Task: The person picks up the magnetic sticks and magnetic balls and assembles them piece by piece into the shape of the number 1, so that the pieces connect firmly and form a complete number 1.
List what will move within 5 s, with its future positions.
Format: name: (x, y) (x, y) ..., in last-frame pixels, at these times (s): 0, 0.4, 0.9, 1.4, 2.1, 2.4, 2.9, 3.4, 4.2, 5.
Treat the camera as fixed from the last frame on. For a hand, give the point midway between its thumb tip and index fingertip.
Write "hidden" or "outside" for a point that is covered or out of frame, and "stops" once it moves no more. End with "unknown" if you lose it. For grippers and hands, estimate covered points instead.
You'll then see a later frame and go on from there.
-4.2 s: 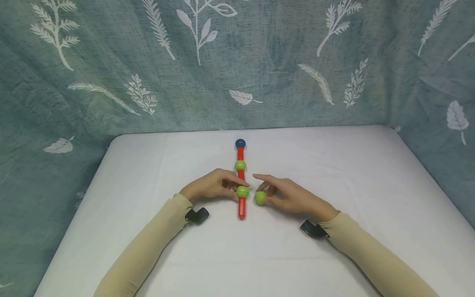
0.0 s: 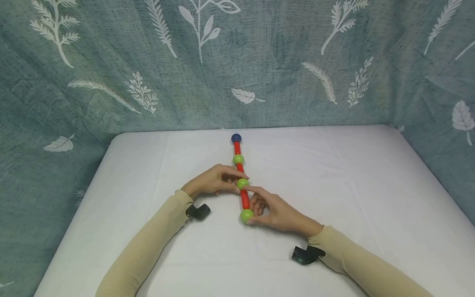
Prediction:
left hand: (248, 185) (248, 185) (249, 184) (248, 184) (248, 184) (248, 184) (248, 184) (248, 184) (248, 184) (236, 173)
right hand: (251, 204) (252, 203) (249, 204) (248, 209) (249, 214) (249, 214) (249, 215) (249, 214) (249, 214) (257, 191)

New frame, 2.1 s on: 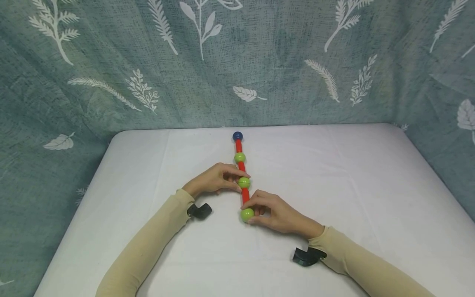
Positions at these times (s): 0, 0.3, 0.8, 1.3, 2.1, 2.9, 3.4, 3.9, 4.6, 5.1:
left hand: (249, 183) (250, 183) (249, 183) (249, 183) (249, 183) (237, 172) (231, 171) (236, 172) (243, 169) (243, 166)
right hand: (250, 214) (250, 213) (250, 214) (250, 214) (251, 213) (259, 190) (262, 174) (260, 168) (255, 165) (255, 164)

